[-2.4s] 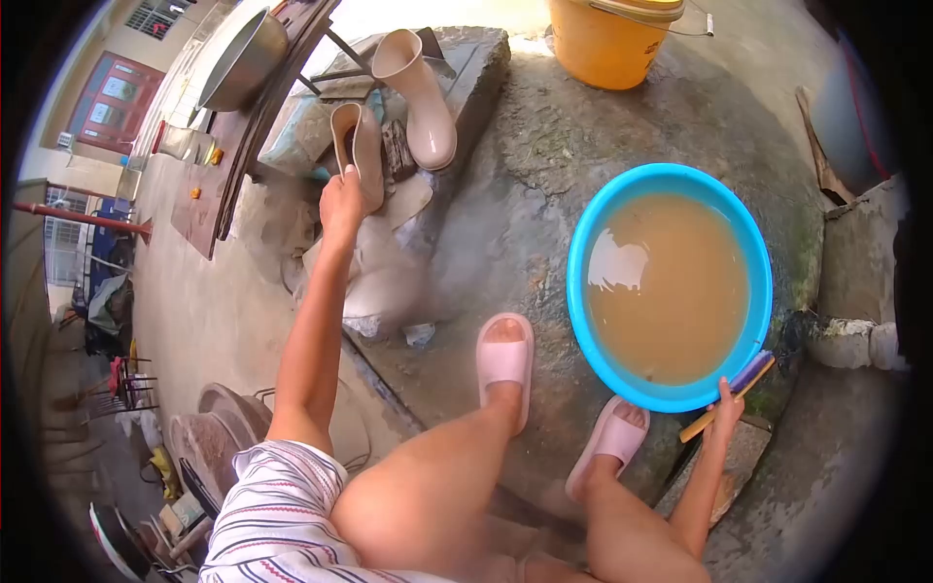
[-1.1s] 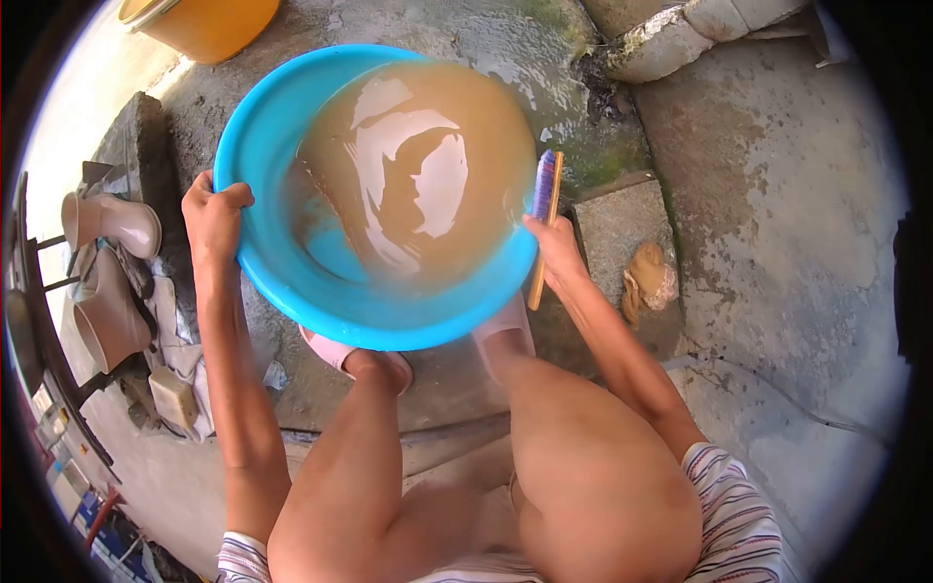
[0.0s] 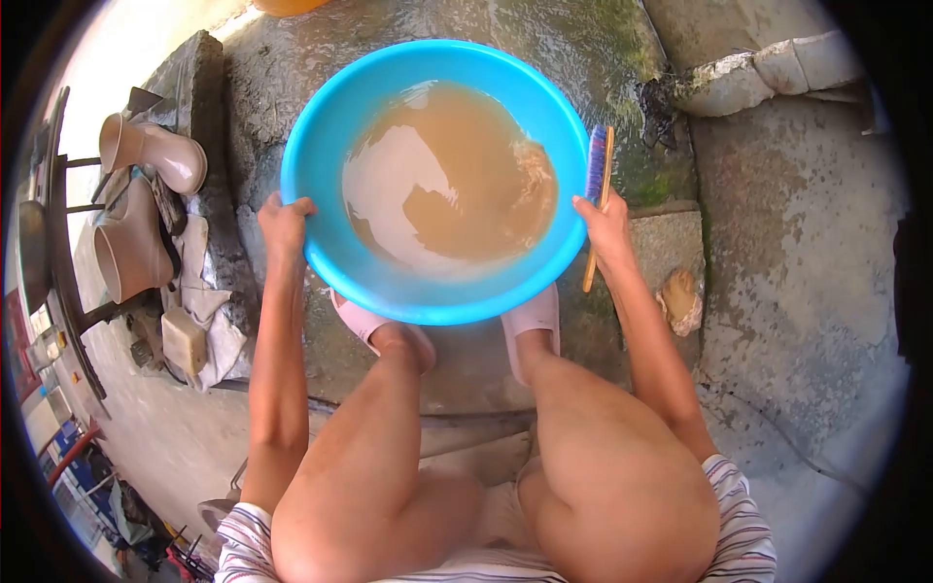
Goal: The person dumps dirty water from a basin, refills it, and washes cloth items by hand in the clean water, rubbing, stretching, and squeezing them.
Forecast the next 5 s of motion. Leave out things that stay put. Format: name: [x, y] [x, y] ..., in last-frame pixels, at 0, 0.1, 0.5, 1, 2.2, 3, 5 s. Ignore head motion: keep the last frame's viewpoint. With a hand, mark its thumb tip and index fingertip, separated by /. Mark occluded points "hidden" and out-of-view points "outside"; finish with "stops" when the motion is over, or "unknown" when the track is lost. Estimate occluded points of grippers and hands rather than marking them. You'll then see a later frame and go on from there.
blue plastic basin: [436, 182] [436, 179] [456, 173] [423, 195] outside [520, 61] hidden
wooden scrub brush with purple bristles: [598, 197] [598, 204] [629, 208] [600, 200] [641, 209] hidden hidden
left hand: [305, 204]/[304, 197] [305, 193]/[302, 184] [317, 126]/[313, 122] [251, 187]/[252, 181] outside [343, 56]/[328, 52] unknown
right hand: [578, 200]/[579, 189] [574, 206]/[576, 195] [603, 206]/[600, 207] [571, 204]/[568, 205] [622, 217]/[624, 208] unknown

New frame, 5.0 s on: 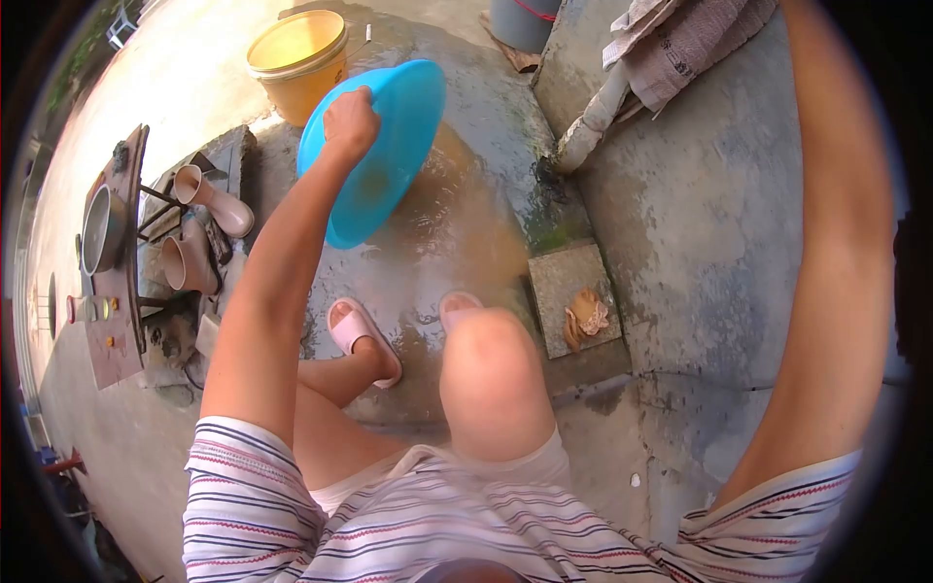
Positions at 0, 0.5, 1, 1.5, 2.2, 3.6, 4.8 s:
blue plastic basin: hidden hidden [455, 172] [417, 179] [403, 200] [389, 199] [389, 199]
wooden scrub brush with purple bristles: hidden hidden [715, 159] [538, 349] [521, 335] stops
tan sock with lace cuff: [589, 310] [589, 310] [589, 310] [589, 310] [561, 236] [406, 215] [403, 246]
tan sock with lace cuff: [573, 328] [573, 328] [573, 328] [573, 328] [530, 249] [358, 199] [358, 199]

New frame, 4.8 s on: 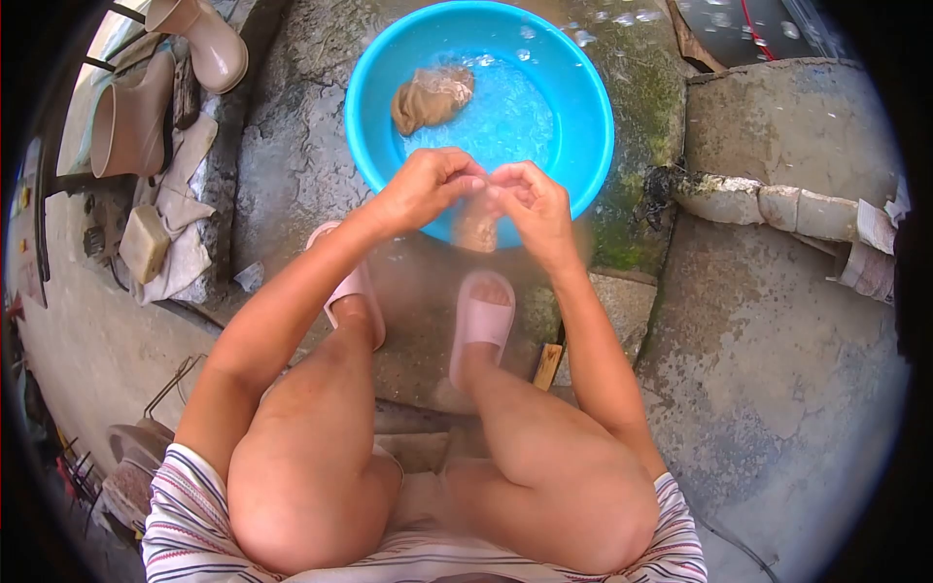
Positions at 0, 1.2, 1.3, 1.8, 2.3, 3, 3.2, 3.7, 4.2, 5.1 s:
tan sock with lace cuff: [477, 216] [489, 211] [490, 203] [496, 204] [484, 197] [468, 148] [465, 147] [464, 161] [507, 166] [473, 173]
left hand: [479, 186]/[480, 184] [472, 186]/[470, 184] [478, 182]/[479, 179] [485, 189]/[485, 182] [473, 196]/[475, 182] [461, 163]/[455, 158] [472, 163]/[464, 163] [451, 181]/[445, 177] [458, 187]/[463, 166] [467, 169]/[478, 134]
right hand: [494, 190]/[496, 180] [624, 181]/[620, 186] [636, 189]/[629, 194] [509, 188]/[511, 180] [499, 205]/[503, 200] [493, 191]/[504, 178] [480, 184]/[492, 169] [595, 167]/[578, 178] [530, 166]/[543, 154] [559, 155]/[554, 158]

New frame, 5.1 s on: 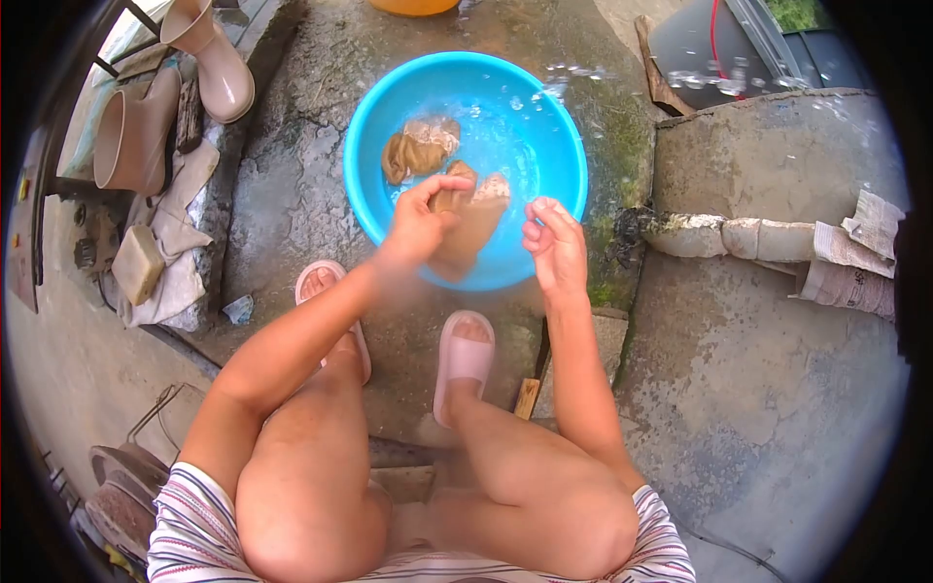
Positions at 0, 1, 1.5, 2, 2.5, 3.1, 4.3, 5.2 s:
tan sock with lace cuff: [466, 222] [428, 189] [464, 210] [455, 196] [513, 209] [476, 223] [431, 217] [438, 215]
left hand: [460, 218]/[470, 185] [438, 214]/[423, 148] [471, 198]/[465, 183] [489, 236]/[499, 212] [455, 203]/[461, 163] [447, 201]/[455, 205] [431, 189]/[447, 196] [419, 184]/[438, 187]
right hand: [542, 205]/[537, 208] [472, 185]/[478, 176] [493, 207]/[496, 182] [503, 193]/[497, 191] [571, 179]/[539, 167] [561, 193]/[547, 188] [452, 223]/[456, 217] [580, 201]/[576, 208]

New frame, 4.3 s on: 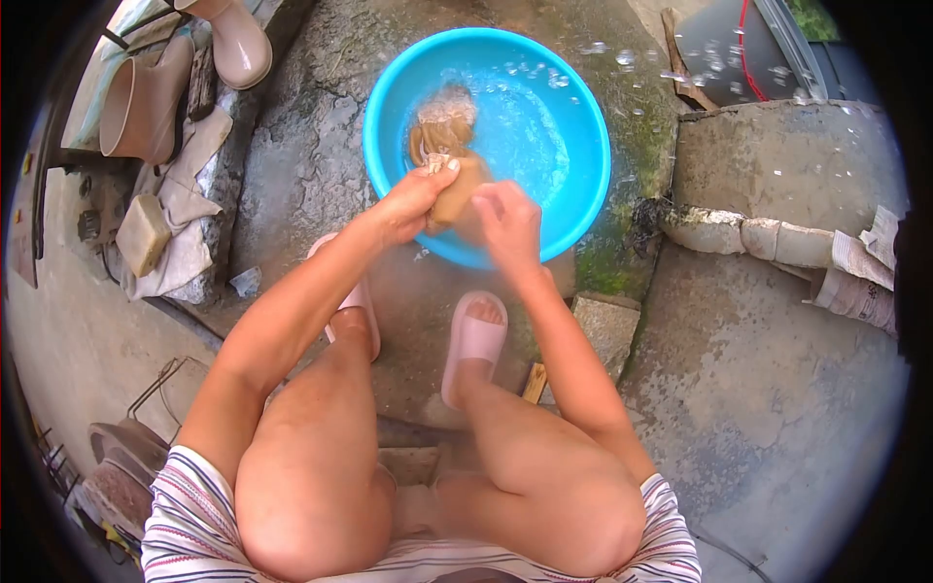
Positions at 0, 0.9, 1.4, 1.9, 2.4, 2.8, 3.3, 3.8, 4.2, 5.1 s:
tan sock with lace cuff: [453, 192] [460, 190] [428, 168] [439, 167] [502, 179] [482, 177] [451, 188] [460, 179] [487, 181] [441, 210]
left hand: [455, 163]/[470, 171] [443, 157]/[461, 162] [389, 147]/[431, 147] [406, 141]/[441, 139] [483, 204]/[481, 187] [458, 187]/[433, 173] [456, 154]/[471, 170] [469, 172]/[484, 177] [451, 177]/[422, 174] [452, 183]/[463, 175]
right hand: [476, 199]/[480, 193] [606, 186]/[601, 192] [539, 167]/[540, 171] [530, 173]/[526, 173] [541, 154]/[541, 145] [490, 201]/[502, 161] [451, 227]/[446, 203] [454, 176]/[461, 175] [510, 193]/[534, 166] [463, 179]/[470, 172]

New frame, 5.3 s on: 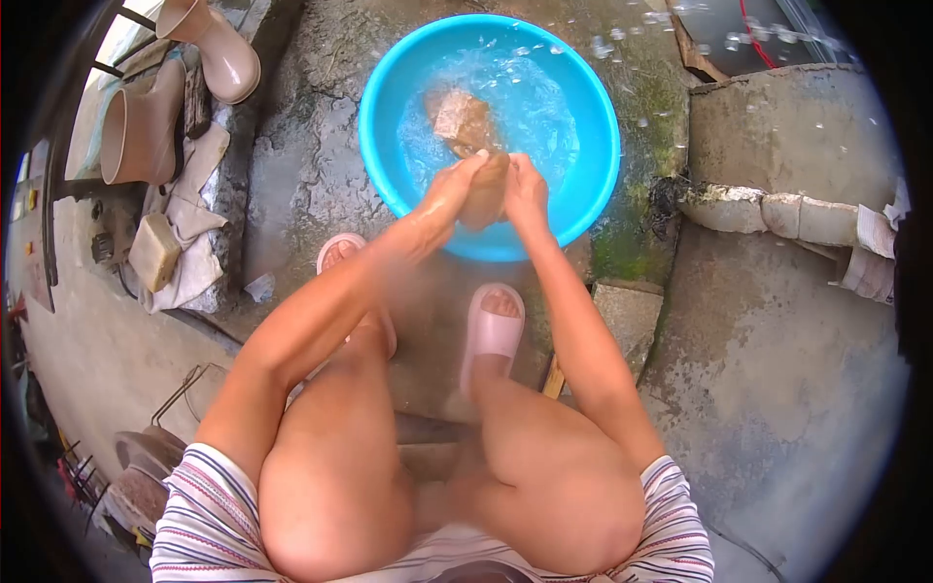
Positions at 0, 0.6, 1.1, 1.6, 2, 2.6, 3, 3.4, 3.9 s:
tan sock with lace cuff: [485, 189] [509, 154] [490, 183] [500, 198] [491, 201] [471, 193] [480, 204] [502, 179] [490, 184]
left hand: [483, 155]/[493, 170] [439, 165]/[440, 130] [490, 216]/[487, 208] [464, 158]/[481, 166] [475, 195]/[475, 196] [463, 168]/[488, 167] [484, 184]/[495, 178] [448, 138]/[449, 139] [449, 137]/[448, 159]
right hand: [504, 163]/[509, 165] [572, 160]/[579, 148] [511, 178]/[504, 173] [524, 178]/[510, 169] [521, 185]/[513, 168] [490, 185]/[492, 158] [505, 182]/[476, 165] [532, 170]/[510, 146] [508, 179]/[499, 171]

